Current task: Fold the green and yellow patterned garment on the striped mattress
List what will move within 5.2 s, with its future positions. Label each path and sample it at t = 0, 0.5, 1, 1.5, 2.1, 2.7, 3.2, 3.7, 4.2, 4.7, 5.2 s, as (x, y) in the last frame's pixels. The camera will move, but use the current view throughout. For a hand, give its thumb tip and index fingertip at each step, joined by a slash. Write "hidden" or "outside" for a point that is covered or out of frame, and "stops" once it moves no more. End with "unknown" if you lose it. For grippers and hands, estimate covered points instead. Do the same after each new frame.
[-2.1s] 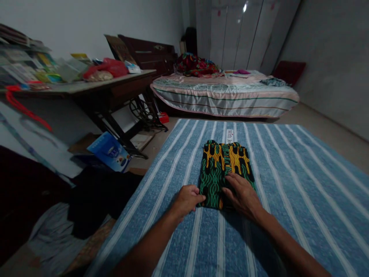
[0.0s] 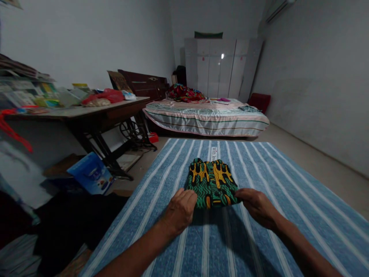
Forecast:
green and yellow patterned garment: (212, 185) (214, 193) (213, 189) (213, 190) (213, 190) (214, 191) (212, 187) (213, 183) (219, 196) (234, 244) (239, 258)
left hand: (189, 207)/(197, 207) (190, 199)/(195, 205) (198, 179)/(196, 181) (192, 178)/(190, 177) (229, 195)/(219, 178) (229, 197)/(219, 179) (205, 185)/(204, 177) (192, 185)/(193, 180) (186, 210)/(182, 200) (201, 253)/(197, 251) (213, 245)/(211, 240)
right hand: (247, 205)/(235, 206) (243, 197)/(236, 202) (227, 175)/(227, 173) (229, 174)/(229, 172) (214, 168)/(217, 174) (218, 161)/(219, 166) (220, 201)/(212, 190) (208, 190)/(203, 185) (232, 198)/(225, 197) (259, 245)/(252, 246) (254, 265)/(255, 265)

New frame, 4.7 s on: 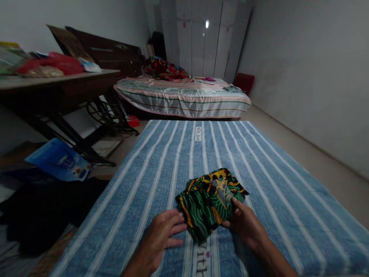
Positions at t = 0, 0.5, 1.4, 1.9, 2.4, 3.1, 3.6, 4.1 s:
green and yellow patterned garment: (211, 202) (214, 209) (213, 214) (211, 212) (211, 214) (209, 214) stops
left hand: (182, 211)/(180, 212) (194, 204)/(192, 202) (193, 195)/(198, 187) (198, 197)/(202, 197) (195, 207)/(201, 202) (197, 214)/(197, 220) (193, 184)/(193, 188) (195, 185)/(193, 189)
right hand: (230, 198)/(225, 200) (225, 211)/(226, 213) (240, 206)/(242, 208) (244, 208)/(245, 211) (240, 191)/(245, 199) (228, 189)/(228, 190) (226, 189)/(226, 190) (224, 189)/(225, 190)

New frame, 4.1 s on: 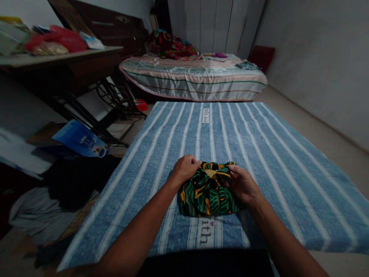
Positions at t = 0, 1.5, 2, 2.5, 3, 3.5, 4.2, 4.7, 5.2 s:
left hand: (199, 163)/(197, 167) (194, 159)/(191, 165) (220, 155)/(218, 159) (227, 160)/(225, 164) (219, 171)/(220, 170) (203, 180)/(205, 176) (187, 206)/(187, 210) (185, 212)/(183, 222) (182, 211)/(178, 222)
right hand: (229, 167)/(229, 169) (230, 179)/(234, 174) (238, 176)/(237, 178) (235, 173)/(231, 173) (227, 183)/(224, 173) (219, 188)/(216, 183) (215, 185)/(217, 188) (216, 184)/(218, 187) (221, 181)/(216, 181)

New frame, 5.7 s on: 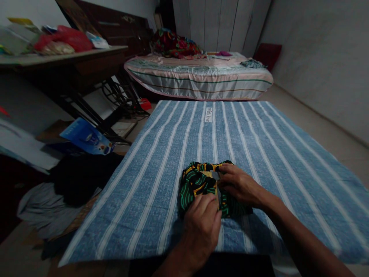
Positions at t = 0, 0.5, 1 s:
left hand: (217, 211)/(222, 209) (220, 206)/(220, 208) (212, 205)/(218, 195)

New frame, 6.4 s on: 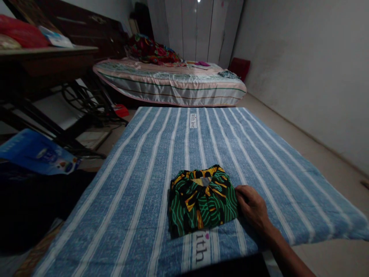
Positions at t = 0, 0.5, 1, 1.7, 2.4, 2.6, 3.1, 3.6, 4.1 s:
right hand: (238, 194)/(233, 193) (237, 190)/(234, 189) (227, 184)/(231, 183) (215, 195)/(217, 182) (195, 217)/(197, 191) (196, 216)/(197, 191) (198, 212)/(196, 191) (202, 217)/(203, 197) (198, 218)/(202, 200)

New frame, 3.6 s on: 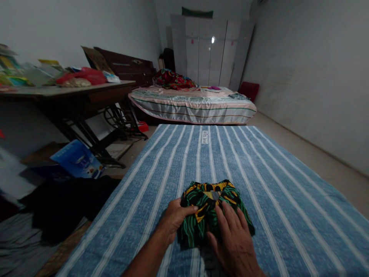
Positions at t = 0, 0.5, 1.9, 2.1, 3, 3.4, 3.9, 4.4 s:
right hand: (212, 229)/(214, 208) (207, 231)/(213, 212) (200, 227)/(206, 205) stops

